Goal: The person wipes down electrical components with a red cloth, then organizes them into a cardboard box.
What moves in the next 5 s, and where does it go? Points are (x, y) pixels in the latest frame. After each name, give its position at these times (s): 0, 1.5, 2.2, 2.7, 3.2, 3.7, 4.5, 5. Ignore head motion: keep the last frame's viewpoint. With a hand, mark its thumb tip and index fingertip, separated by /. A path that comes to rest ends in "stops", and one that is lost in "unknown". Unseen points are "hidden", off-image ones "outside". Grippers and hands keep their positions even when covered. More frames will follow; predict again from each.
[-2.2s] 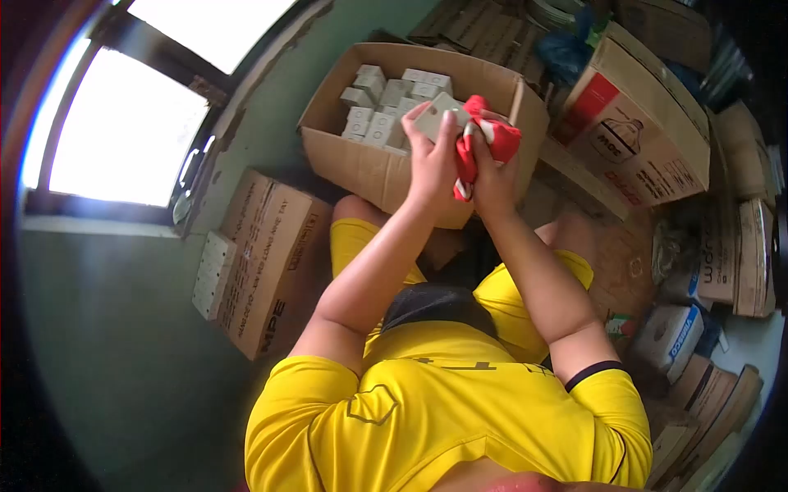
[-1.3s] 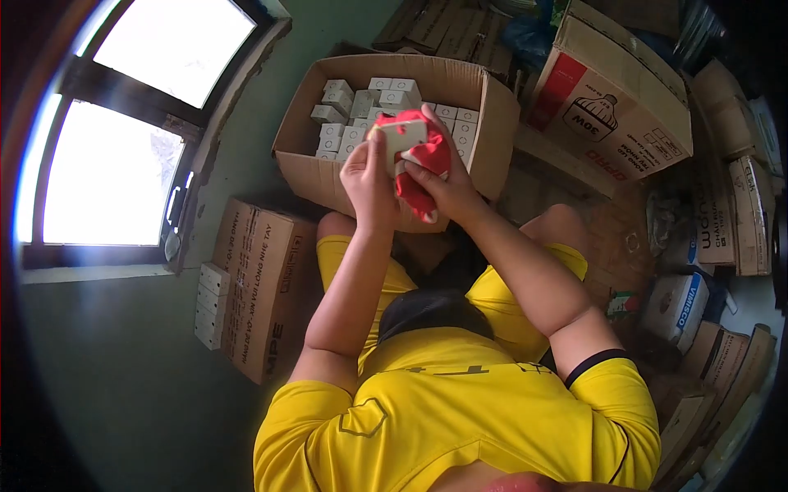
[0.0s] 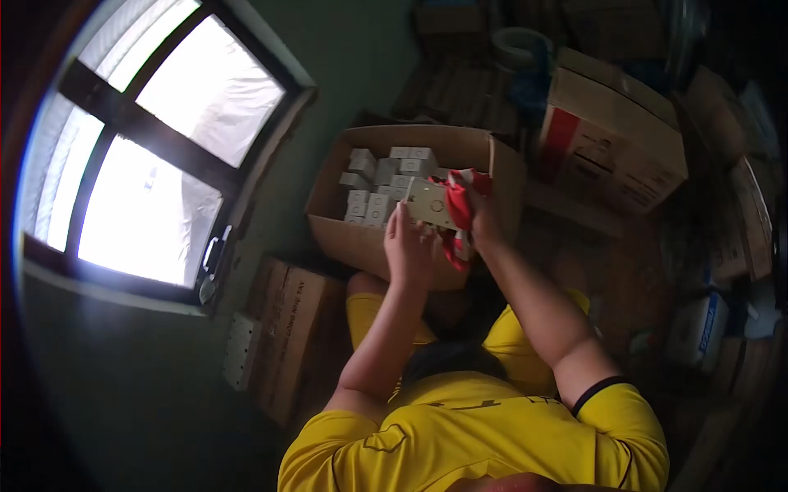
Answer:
red cloth: (461, 207) (439, 223) (459, 235) (471, 213) (461, 223) (438, 218) (430, 253) (457, 248)
white plastic electrical box: (430, 203) (421, 256) (435, 274) (451, 247) (428, 236) (423, 241) (388, 219) (424, 200)
left hand: (396, 209)/(410, 203) (422, 221)/(402, 187) (436, 216)/(409, 187) (397, 225)/(421, 211) (421, 212)/(424, 208) (394, 207)/(405, 194) (342, 201)/(359, 199) (432, 227)/(398, 178)
right hand: (457, 178)/(455, 176) (425, 230)/(426, 197) (439, 239)/(435, 220) (462, 203)/(467, 192) (450, 210)/(456, 200) (429, 227)/(429, 206) (428, 244)/(416, 216) (454, 201)/(450, 194)

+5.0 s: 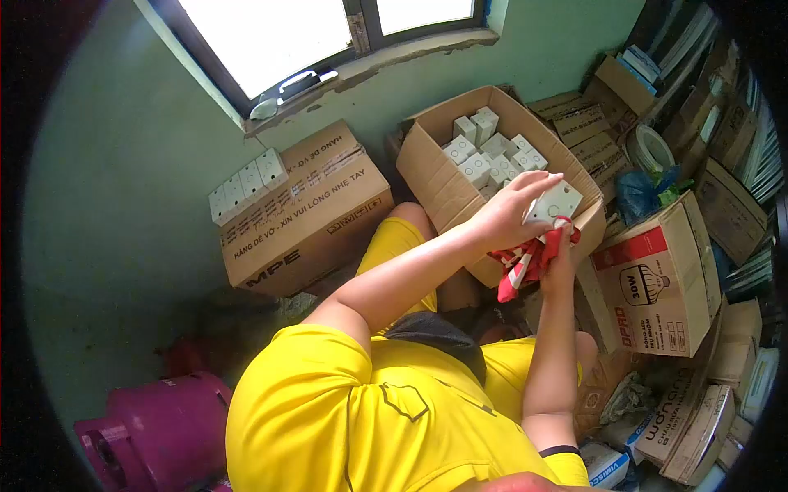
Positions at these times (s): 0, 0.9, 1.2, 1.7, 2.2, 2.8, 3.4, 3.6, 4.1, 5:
red cloth: (529, 258) (533, 257) (526, 255) (530, 254) (595, 250) (618, 246) (590, 224) (596, 223) (604, 236) (569, 222)
white plastic electrical box: (553, 204) (301, 154) (289, 160) stops
white plastic electrical box: (520, 194) (520, 194) (520, 194) (520, 194) (520, 194) (513, 189) (560, 183) (575, 195) (573, 209) (554, 195)
left hand: (547, 230)/(563, 174) (318, 169)/(302, 140) (302, 176)/(288, 154) (292, 176)/(285, 154) (420, 151)/(415, 128) (521, 205)/(526, 188) (561, 176)/(569, 185) (572, 189)/(581, 198) (578, 208)/(568, 201) (549, 181)/(556, 184)
right hand: (562, 224)/(556, 215) (564, 229)/(562, 225) (560, 227)/(558, 224) (567, 226)/(564, 223) (633, 258)/(625, 239) (644, 259)/(640, 252) (579, 209)/(620, 205) (598, 215)/(611, 208) (613, 230)/(624, 224) (562, 223)/(588, 201)

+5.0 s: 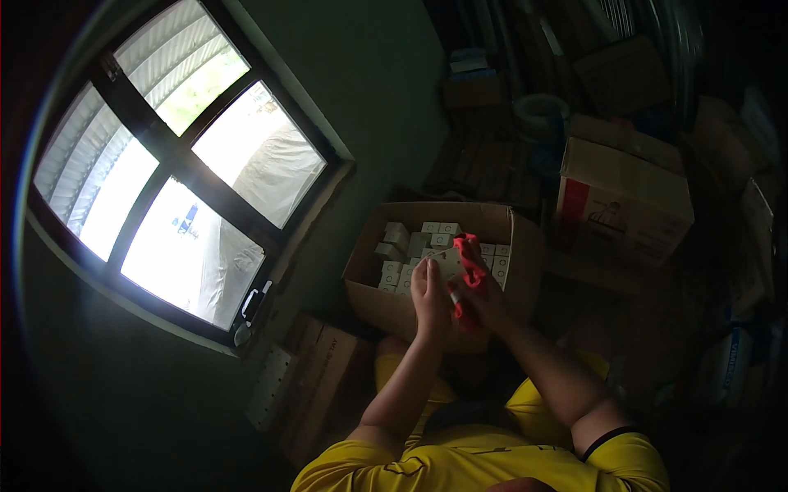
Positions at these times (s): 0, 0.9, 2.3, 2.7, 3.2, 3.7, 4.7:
red cloth: (468, 273) (470, 279) (474, 308) (475, 301) (485, 304) (467, 313) (487, 298)
white plastic electrical box: (443, 266) (456, 315) (466, 285) (470, 319) (465, 311) (446, 305) (290, 344)
left hand: (428, 262)/(440, 255) (431, 282)/(437, 272) (435, 274)/(459, 281) (479, 294)/(478, 303) (468, 329)/(466, 302) (451, 323)/(431, 290) (303, 357)/(296, 332)
right hand: (459, 281)/(473, 243) (467, 287)/(474, 274) (467, 300)/(474, 262) (476, 297)/(472, 275) (483, 283)/(487, 275) (459, 293)/(460, 274) (503, 255)/(496, 256)

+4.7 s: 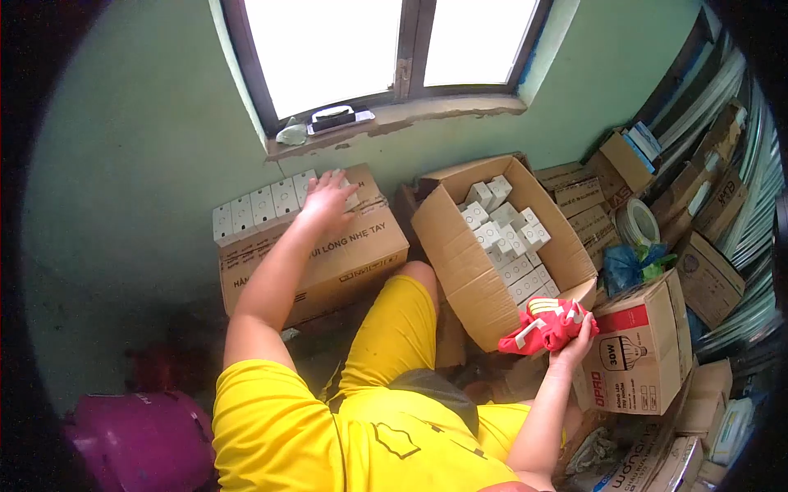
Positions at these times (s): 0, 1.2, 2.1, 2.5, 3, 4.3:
red cloth: (548, 326) (590, 326) (607, 314) (571, 305) (574, 322) (561, 323)
white plastic electrical box: hidden (531, 246) (557, 248) (566, 282) (575, 298) (574, 308)
left hand: (340, 214)/(357, 185) (506, 242)/(513, 223) (558, 237)/(543, 230) (538, 261)/(551, 269) (539, 273)/(559, 281) (567, 281)/(565, 295)
right hand: (593, 314)/(583, 306) (629, 338)/(627, 316) (634, 335)/(633, 306) (605, 313)/(589, 282) (572, 320)/(583, 301) (573, 320)/(587, 297)

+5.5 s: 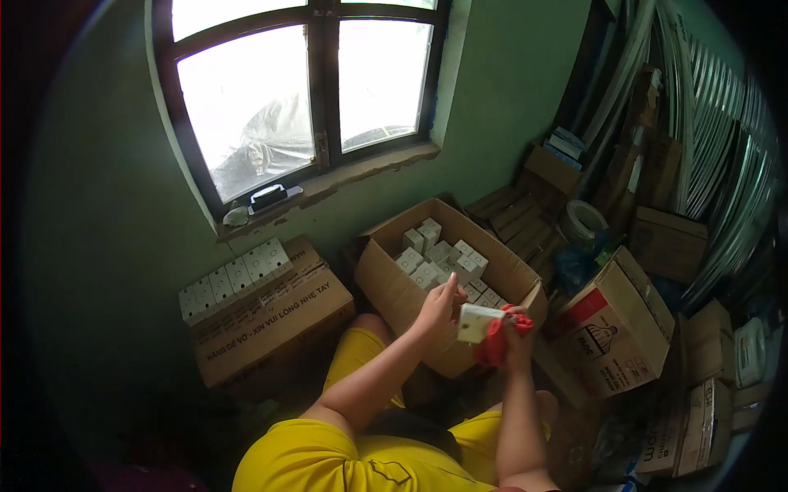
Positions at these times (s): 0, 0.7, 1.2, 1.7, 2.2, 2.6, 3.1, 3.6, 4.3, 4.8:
red cloth: (502, 335) (514, 327) (488, 334) (499, 324) (500, 320) (474, 356) (485, 352) (495, 333) (496, 336) (539, 320)
white plastic electrical box: (478, 323) (487, 353) (466, 348) (475, 325) (501, 325) (485, 308) (476, 313) (338, 241) (294, 245) (295, 242)
left hand: (454, 277)/(466, 292) (505, 331)/(507, 325) (482, 316)/(475, 332) (479, 303)/(483, 302) (506, 335)/(512, 323) (476, 291)/(477, 272) (466, 332)/(490, 296) (342, 260)/(345, 228) (300, 260)/(301, 233) (441, 274)/(443, 255)
right hand: (507, 316)/(507, 317) (547, 324)/(538, 308) (485, 334)/(486, 313) (492, 324)/(501, 306) (531, 328)/(527, 310) (481, 327)/(485, 308) (493, 313)/(483, 308) (522, 307)/(511, 303) (527, 312)/(517, 307) (573, 314)/(561, 306)

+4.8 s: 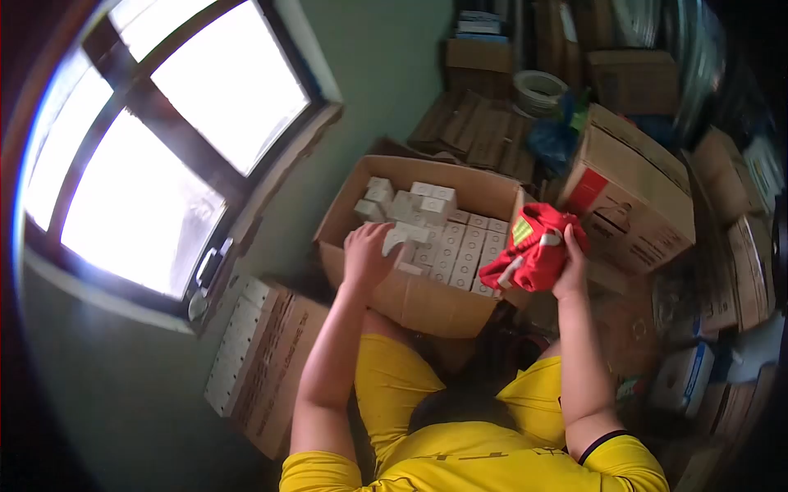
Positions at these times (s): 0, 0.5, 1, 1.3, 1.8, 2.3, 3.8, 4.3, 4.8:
red cloth: (536, 250) (562, 218) (539, 222) (517, 233) (512, 262) (517, 272) (500, 283) (511, 287) (485, 287)
white plastic electrical box: (415, 231) (430, 206) (472, 208) (474, 228) (477, 263) (478, 270) (484, 309) (474, 288) (454, 270)
left hand: (401, 246)/(392, 225) (447, 212)/(422, 189) (458, 223)/(472, 222) (476, 250)/(485, 246) (474, 275)/(483, 270) (459, 258)/(465, 255) (484, 279)/(482, 277) (421, 250)/(442, 260) (440, 263)/(455, 257)
right hand: (573, 227)/(555, 220) (620, 225)/(587, 192) (583, 221)/(544, 201) (531, 232)/(517, 218) (513, 264)/(509, 246) (500, 275)/(514, 257) (490, 294)/(487, 248) (500, 278)/(499, 254) (473, 274)/(483, 258)

